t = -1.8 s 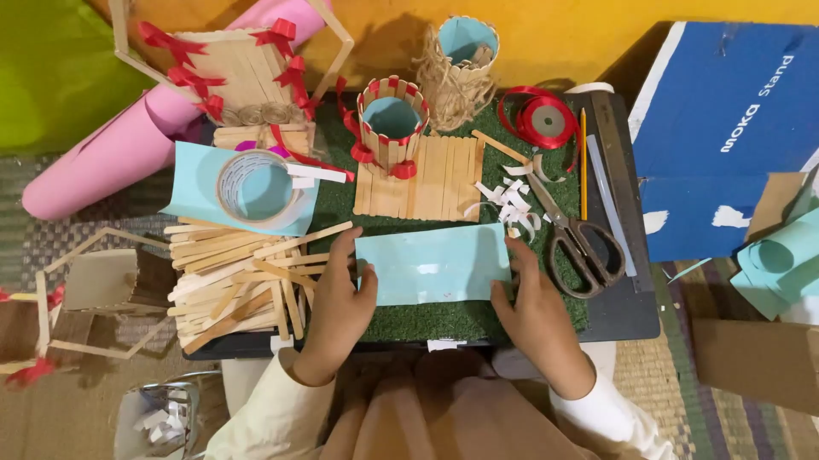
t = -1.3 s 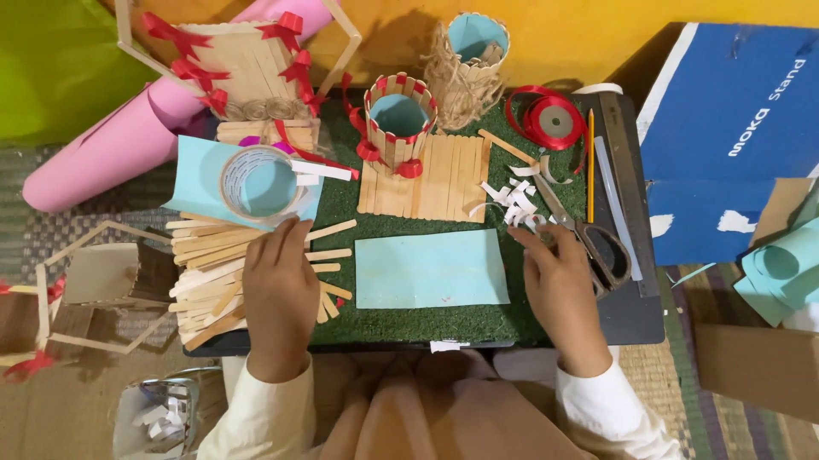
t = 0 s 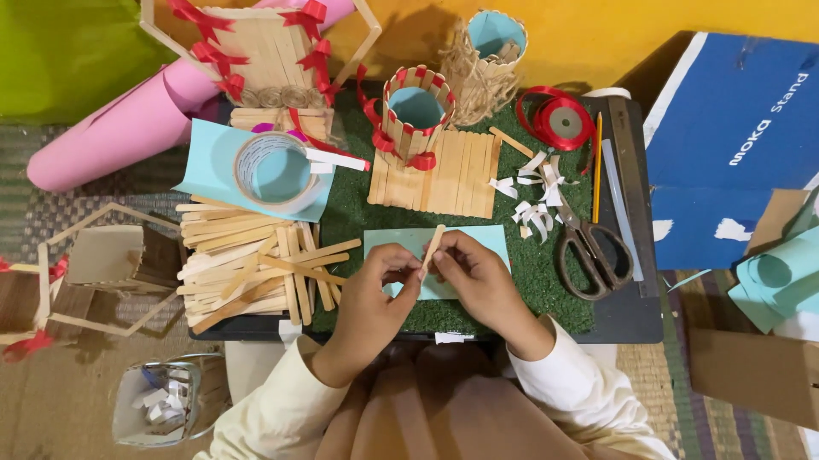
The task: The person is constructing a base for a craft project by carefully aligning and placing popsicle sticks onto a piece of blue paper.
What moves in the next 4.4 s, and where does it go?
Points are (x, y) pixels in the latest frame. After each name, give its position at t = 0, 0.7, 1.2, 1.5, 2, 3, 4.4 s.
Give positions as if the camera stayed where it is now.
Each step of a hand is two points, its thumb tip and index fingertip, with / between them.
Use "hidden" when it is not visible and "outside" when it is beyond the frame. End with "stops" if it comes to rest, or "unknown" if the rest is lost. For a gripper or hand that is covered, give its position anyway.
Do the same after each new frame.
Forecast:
light blue paper strip: (436, 261) (431, 266) (449, 273) stops
popsicle stick: (433, 249) (461, 251) (397, 257) stops
left hand: (419, 273)/(409, 256) (365, 259)/(363, 244) (378, 278)/(378, 255) stops
right hand: (433, 256)/(425, 257) (465, 242)/(480, 194) (401, 246)/(398, 207) (395, 246)/(393, 210) (404, 243)/(403, 207) (396, 247)/(393, 215) (397, 239)/(396, 212)

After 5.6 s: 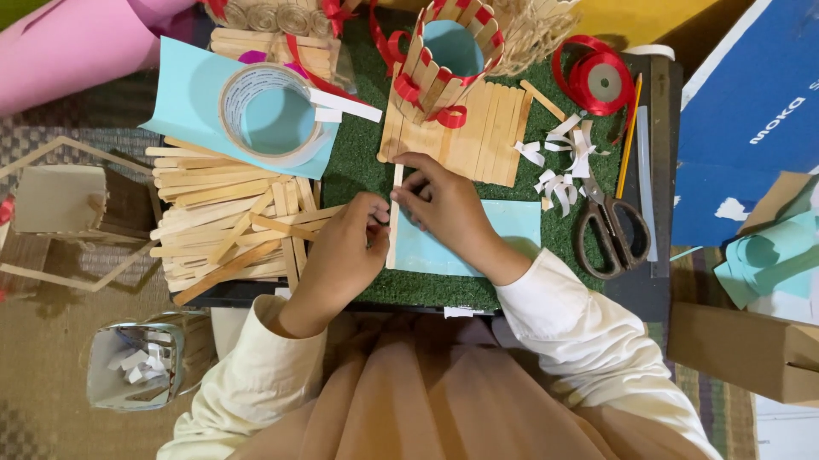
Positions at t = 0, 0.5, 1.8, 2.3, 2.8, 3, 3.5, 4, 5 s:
popsicle stick: hidden hidden hidden hidden hidden hidden hidden (331, 211) (366, 186)
popsicle stick base with red-ribboned cup: (452, 102) (452, 102) (452, 102) (446, 97) (441, 81) stops
left hand: (385, 229)/(384, 213) (389, 234)/(382, 213) (398, 233)/(396, 228) (396, 233)/(394, 215) (392, 228)/(394, 217) (392, 222)/(392, 215) (325, 204)/(331, 192) (330, 216)/(327, 205) (367, 198)/(364, 185)
right hand: (397, 193)/(394, 165) (396, 192)/(397, 164) (571, 104)/(568, 87) (483, 179)/(477, 167) (486, 158)/(484, 148) (487, 159)/(484, 148) (574, 200)/(569, 188) (450, 269)/(446, 251) (489, 157)/(483, 153)

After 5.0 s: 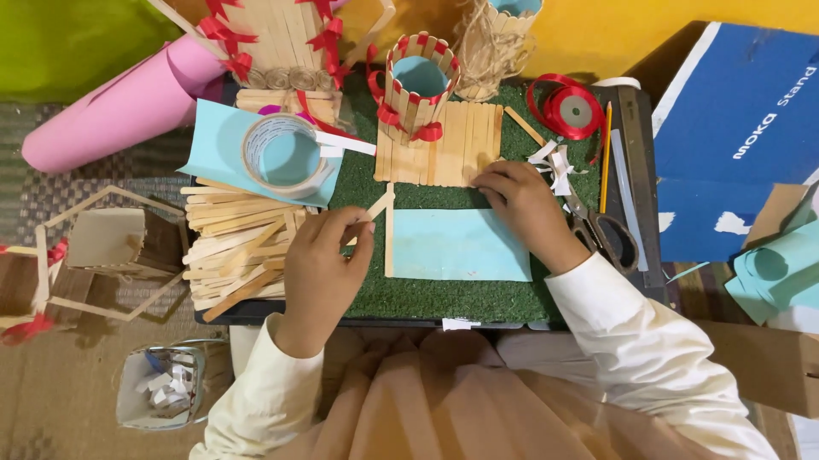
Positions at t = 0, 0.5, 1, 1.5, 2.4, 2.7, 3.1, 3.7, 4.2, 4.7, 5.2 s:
popsicle stick: (389, 231) (389, 231) (389, 231) (389, 231) (387, 212) (382, 208) (385, 214) (389, 222) stops
popsicle stick: (369, 215) (365, 206) (388, 173) (392, 164) (388, 210) (382, 204) (401, 208) (416, 218) (406, 216) (406, 224) (410, 222)
twine-wrapped stick cup: (496, 45) (496, 45) (526, 45) (564, 55) (551, 68) stops
left hand: (369, 225)/(366, 214) (367, 227)/(359, 205) (371, 198)/(382, 156) (389, 176)/(389, 152) (394, 230)/(378, 213) (380, 217)/(369, 204) (415, 203)/(429, 192) (387, 211)/(391, 190) (395, 236)/(397, 214) (393, 242)/(398, 222) (395, 240)/(398, 223)
right hand: (482, 187)/(477, 183) (531, 74)/(538, 15) (559, 45)/(568, 33) (606, 67)/(607, 54) (508, 270)/(503, 234) (496, 278)/(494, 254) (478, 252)/(469, 234) (423, 223)/(430, 172) (410, 224)/(412, 162) (409, 233)/(413, 180) (416, 228)/(419, 176)

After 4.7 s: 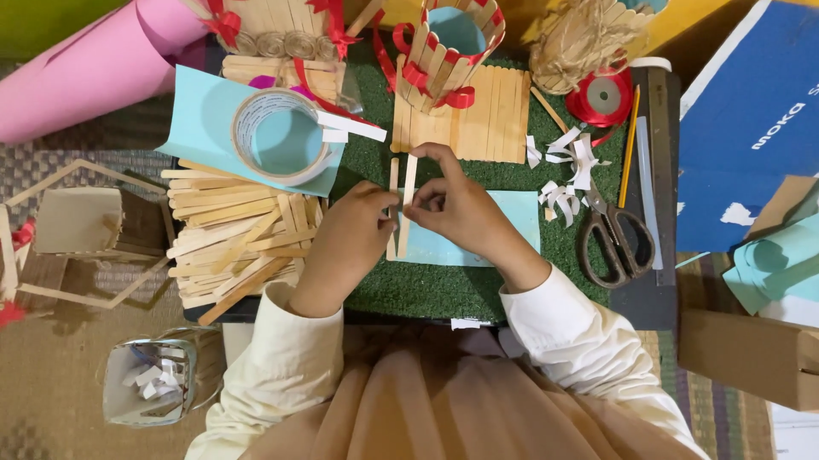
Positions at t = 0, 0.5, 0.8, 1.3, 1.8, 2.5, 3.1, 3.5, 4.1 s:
right hand: (411, 216)/(416, 158) (418, 211)/(423, 153) (413, 215)/(416, 161) (410, 214)/(414, 160) (406, 214)/(400, 172) (458, 155)/(450, 139) (417, 186)/(408, 181) (422, 189)/(401, 181) (471, 160)/(449, 163)

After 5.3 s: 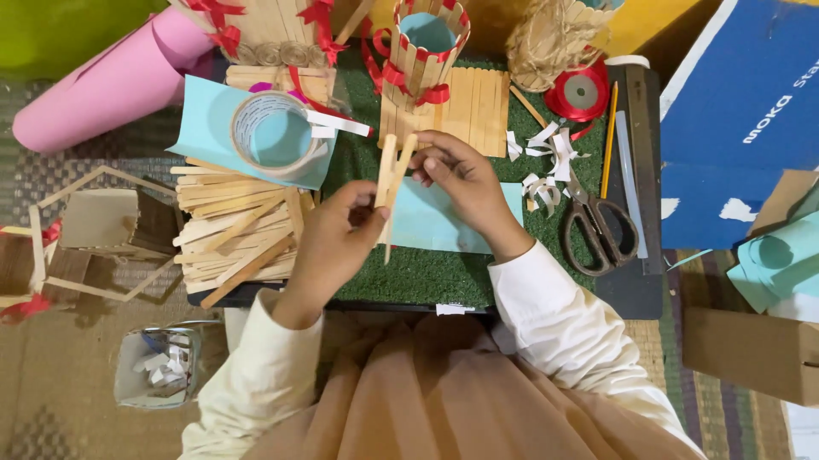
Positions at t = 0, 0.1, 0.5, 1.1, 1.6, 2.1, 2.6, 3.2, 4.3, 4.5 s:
popsicle stick: (398, 176) (423, 178) (427, 183) (404, 196) (405, 197) (403, 200) stops
popsicle stick: (389, 224) (414, 219) stops
popsicle stick: (384, 176) (411, 178) (357, 176) (361, 176) (362, 175) (364, 175) (366, 175) (370, 180) (371, 190) (373, 193)
left hand: (386, 212)/(383, 198) (408, 213)/(409, 198) (361, 199)/(367, 182) (388, 218)/(391, 201) (388, 220)/(392, 211) (388, 220)/(393, 212) (391, 222)/(393, 212) (391, 223)/(397, 218) (397, 227)/(398, 219) (402, 240)/(399, 220)
right hand: (427, 162)/(418, 137) (424, 166)/(420, 137) (439, 151)/(438, 133) (405, 166)/(409, 147) (403, 169)/(405, 151) (399, 169)/(402, 151) (397, 172)/(401, 154) (391, 174)/(397, 156) (459, 137)/(452, 126) (420, 206)/(424, 173)

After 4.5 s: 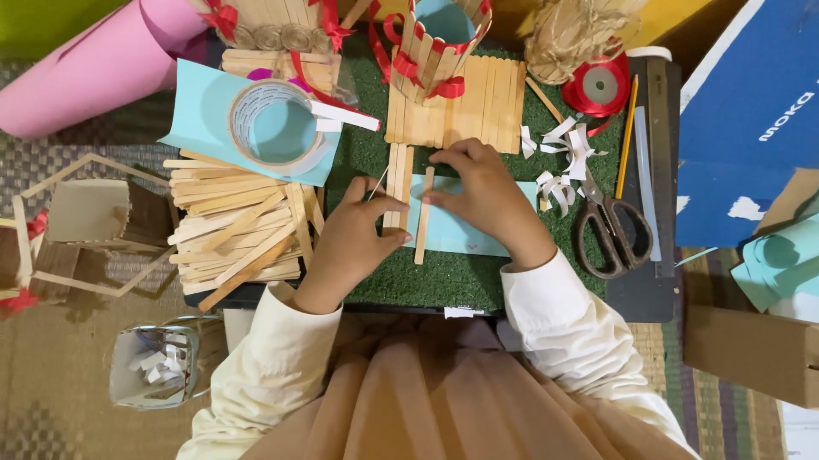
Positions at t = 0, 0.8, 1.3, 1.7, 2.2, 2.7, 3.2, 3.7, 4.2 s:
popsicle stick: (425, 216) (419, 196) (420, 196) (416, 197) (410, 196) (411, 196) stops
popsicle stick: (377, 184) (378, 185) (378, 186) (383, 179) (386, 176) (392, 182) (395, 178) (440, 169) (437, 183)
left hand: (407, 235)/(405, 213) (395, 223)/(406, 213) (399, 224)/(407, 212) (408, 231)/(405, 214) (406, 232)/(404, 215) (405, 229)/(414, 213) (406, 226)/(414, 213) (380, 200)/(404, 186) (410, 211)/(416, 196)
right hand: (428, 199)/(432, 163) (428, 155)/(433, 145) (428, 157)/(431, 148) (416, 161)/(423, 150) (411, 161)/(417, 147) (409, 160)/(416, 144) (412, 171)/(409, 138) (484, 120)/(483, 115) (465, 132)/(474, 110)

